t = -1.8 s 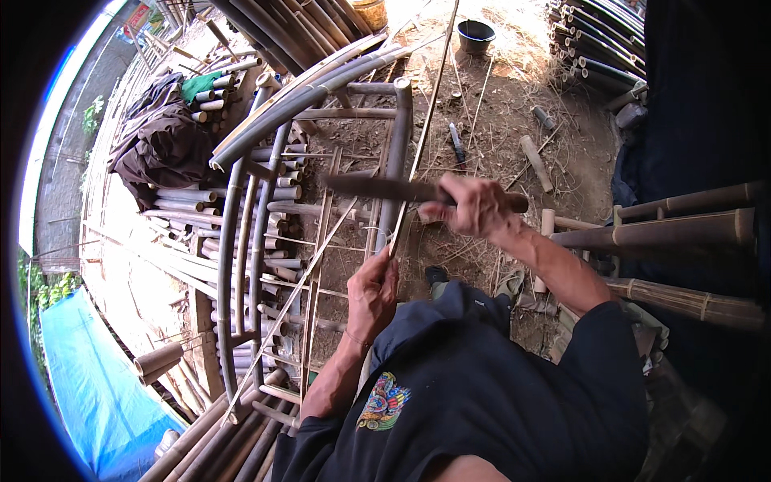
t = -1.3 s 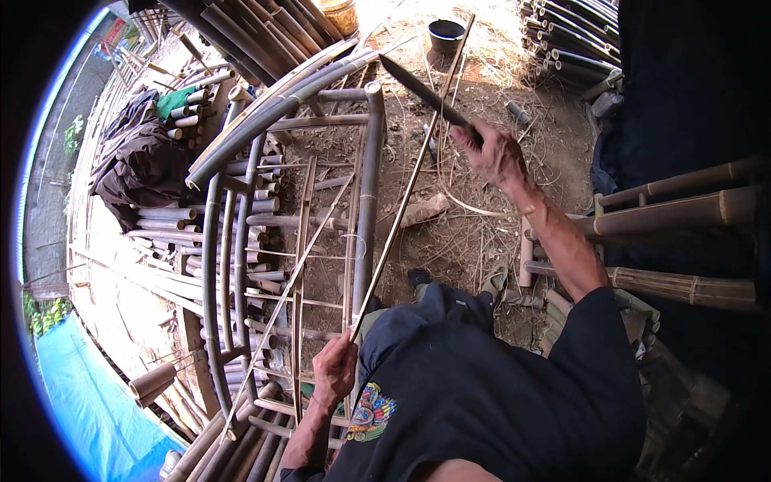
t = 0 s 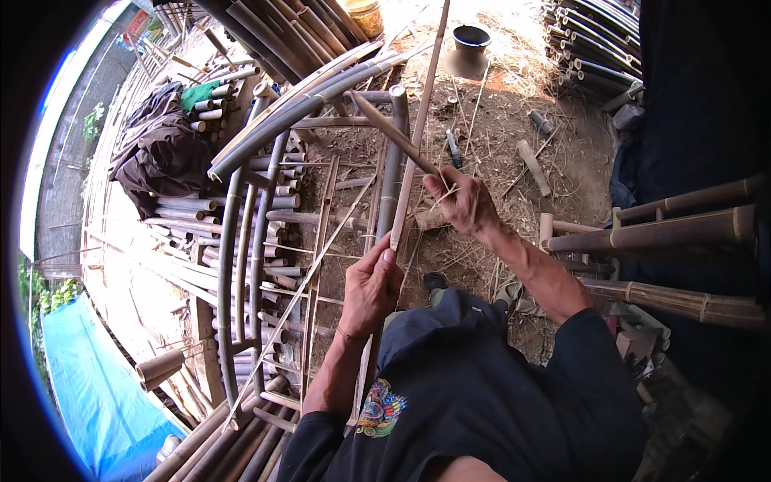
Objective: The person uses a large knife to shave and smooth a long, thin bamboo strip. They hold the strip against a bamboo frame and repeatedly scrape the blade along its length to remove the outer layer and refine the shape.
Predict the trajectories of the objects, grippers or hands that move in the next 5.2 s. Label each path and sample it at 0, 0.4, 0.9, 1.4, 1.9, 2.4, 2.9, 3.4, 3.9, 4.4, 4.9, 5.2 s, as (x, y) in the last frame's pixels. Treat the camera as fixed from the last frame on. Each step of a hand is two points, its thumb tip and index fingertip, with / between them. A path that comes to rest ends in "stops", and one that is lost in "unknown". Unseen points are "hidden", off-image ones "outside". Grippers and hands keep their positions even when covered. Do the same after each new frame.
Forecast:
large knife with wooden handle: (416, 154) (389, 228) (470, 113) (490, 91) (593, 79) (399, 207) (480, 115) (453, 183) (525, 84) (415, 205) (483, 118) (472, 136)
long thin bamboo strip: (405, 199) (402, 201) (428, 213) (442, 207) (444, 220) (410, 185) (432, 216) (433, 222) (448, 235) (418, 189) (441, 204) (443, 209)
left hand: (390, 251)/(395, 233) (387, 259)/(392, 241) (382, 327)/(390, 307) (371, 358)/(381, 338) (342, 390)/(359, 378) (381, 231)/(399, 218) (362, 345)/(382, 327) (359, 355)/(380, 341) (345, 383)/(368, 371) (397, 251)/(409, 243) (397, 312)/(410, 304) (376, 347)/(390, 336)
right hand: (422, 186)/(441, 194) (410, 249)/(429, 225) (484, 135)/(497, 145) (498, 119)/(506, 132) (585, 63)/(586, 88) (414, 230)/(438, 201) (494, 137)/(513, 138) (475, 171)/(491, 162) (534, 105)/(545, 114) (426, 228)/(454, 214) (491, 142)/(508, 149) (487, 163)/(494, 155)

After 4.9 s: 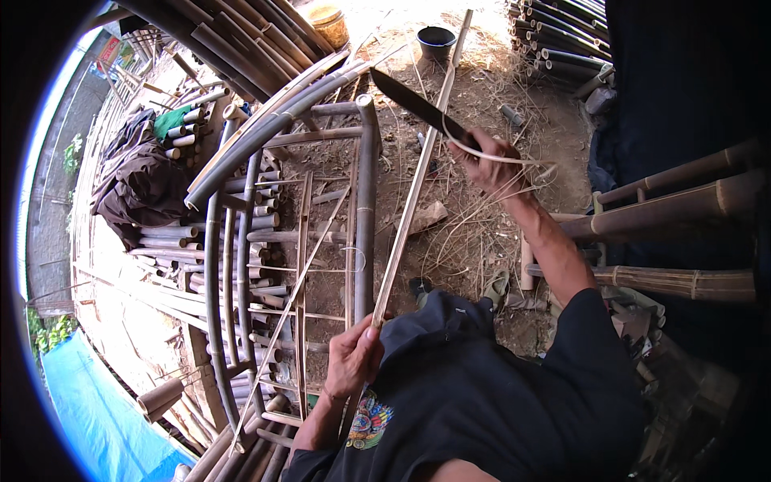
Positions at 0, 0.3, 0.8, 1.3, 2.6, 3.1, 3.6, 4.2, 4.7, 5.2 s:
large knife with wooden handle: (442, 122) (431, 143) (495, 87) (382, 220) (414, 160) (450, 211) (473, 247) (395, 214) (390, 261) (340, 312)
long thin bamboo strip: (407, 214) (410, 219) (422, 233) (369, 239) (381, 271) (309, 222) (186, 384) (350, 327) (366, 356) (341, 334)
left hand: (374, 327)/(387, 317) (357, 362)/(372, 350) (355, 384)/(369, 380) (369, 256)/(382, 265) (369, 331)/(377, 333) (310, 353)/(315, 338) unknown
right hand: (452, 146)/(472, 150) (448, 168)/(457, 159) (473, 85)/(470, 101) (398, 221)/(419, 197) (441, 168)/(456, 166) (524, 175)/(532, 175) (469, 264)/(475, 265) (371, 230)/(372, 238) (366, 275)/(372, 279) (345, 345)/(346, 322)

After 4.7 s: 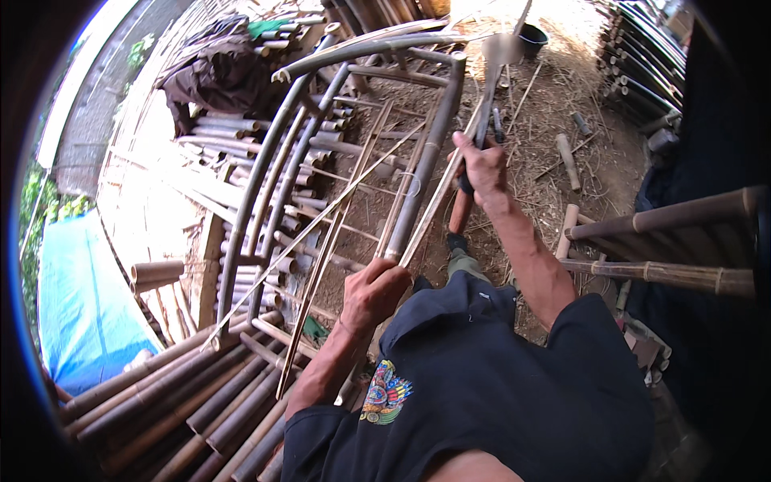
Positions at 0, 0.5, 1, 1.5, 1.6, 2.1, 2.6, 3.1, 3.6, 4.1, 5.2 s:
large knife with wooden handle: (481, 130) (423, 155) (469, 62) (460, 80) (479, 73) (460, 64) (457, 101) (554, 71) (470, 84) (457, 109) (437, 157)
long thin bamboo strip: (430, 211) (414, 180) (447, 153) (439, 144) (422, 157) (436, 139) (406, 174) (345, 175) (442, 147) (452, 164) (405, 212)
left hand: (405, 280)/(403, 274) (404, 221)/(416, 221) (429, 244)/(438, 242) (433, 189)/(434, 189) (423, 194)/(421, 192) (430, 220)/(431, 218) (410, 207)/(417, 212) (354, 213)/(354, 218) (419, 223)/(412, 226) (434, 221)/(427, 221) (345, 352)/(348, 370)
right hand: (457, 135)/(458, 144) (418, 184)/(420, 175) (459, 79)/(462, 93) (460, 112)/(462, 122) (467, 103)/(464, 113) (446, 79)/(440, 89) (457, 128)/(462, 147) (542, 64)/(542, 78) (452, 95)/(461, 117) (463, 125)/(473, 131) (419, 168)/(423, 175)

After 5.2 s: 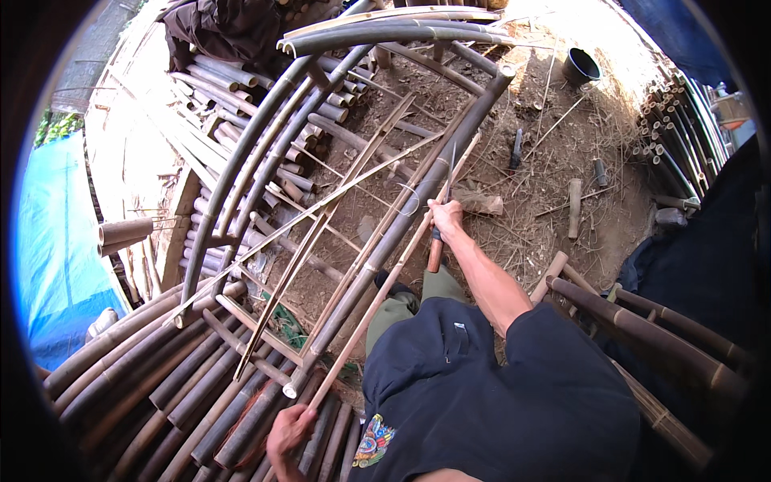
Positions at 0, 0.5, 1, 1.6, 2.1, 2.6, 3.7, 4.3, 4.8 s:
large knife with wooden handle: (447, 195) (372, 170) (446, 128) (453, 122) (441, 193) hidden (531, 254) (503, 186) (454, 161)
long thin bamboo strip: (398, 268) (338, 214) (392, 203) (383, 221) (360, 215) (364, 252) (353, 286) (389, 237) (397, 218)
left hand: (315, 408)/(317, 421) (251, 397)/(255, 403) (287, 327)/(286, 342) (292, 316)/(287, 329) (315, 276)/(311, 285) (330, 286)/(320, 287) (318, 336)/(317, 344) (368, 282)/(350, 277) (366, 282)/(353, 279)
right hand: (424, 202)/(426, 211) (367, 175)/(373, 182) (441, 129)/(446, 139) (448, 122)/(452, 132) (429, 199)/(440, 193) (498, 217)/(502, 216) (530, 268)/(535, 262) (504, 202)/(507, 179) (461, 167)/(454, 156)

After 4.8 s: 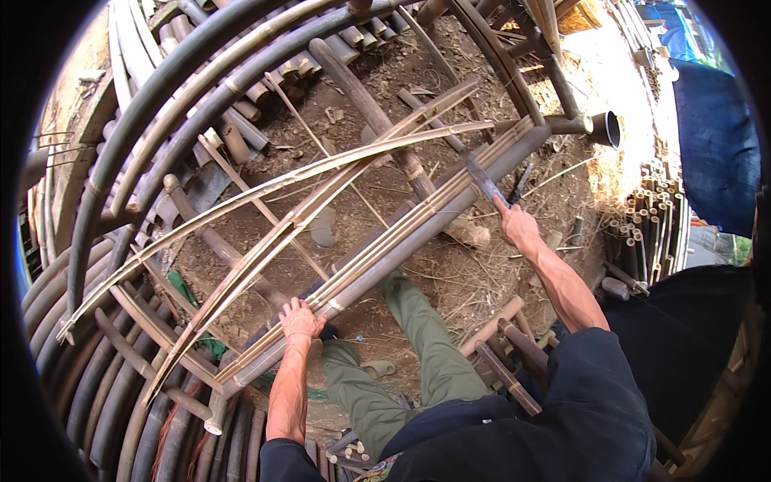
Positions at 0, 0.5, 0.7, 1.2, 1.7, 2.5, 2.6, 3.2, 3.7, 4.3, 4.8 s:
large knife with wooden handle: (498, 201) (513, 271) (538, 289) (572, 386) (557, 373) (551, 296) (552, 293) (536, 273) (530, 290) (533, 280) (547, 286)
long thin bamboo strip: (385, 237) (403, 221) (403, 221) hidden hidden hidden hidden hidden hidden hidden hidden
long thin bamboo strip: (271, 184) (259, 192) (275, 199) (368, 404) (651, 363) (611, 325) (612, 323) (614, 318) (626, 294) (601, 310) (598, 308)
left hand: (323, 316)/(303, 306) (159, 219)/(188, 213) (116, 252)/(148, 226) unknown
right hand: (505, 215)/(500, 195) (504, 291)/(516, 269) (521, 309)/(533, 284) (537, 429)/(545, 414) (548, 386)/(552, 372) (544, 314)/(543, 319) (547, 313)/(543, 316) (527, 298)/(528, 299) (524, 304)/(529, 295) (528, 300)/(527, 300) (540, 300)/(537, 303)

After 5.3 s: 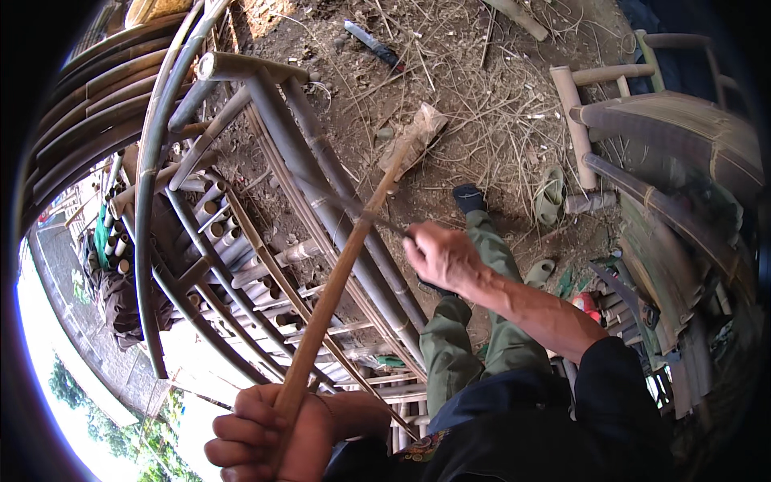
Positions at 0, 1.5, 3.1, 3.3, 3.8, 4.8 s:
large knife with wooden handle: (385, 225) outside hidden hidden hidden outside
long thin bamboo strip: (316, 328) outside (375, 464) (382, 458) (337, 420) outside
left hand: outside/(273, 472) outside outside outside outside/(389, 479) outside
right hand: (404, 249)/(411, 246) outside outside unknown

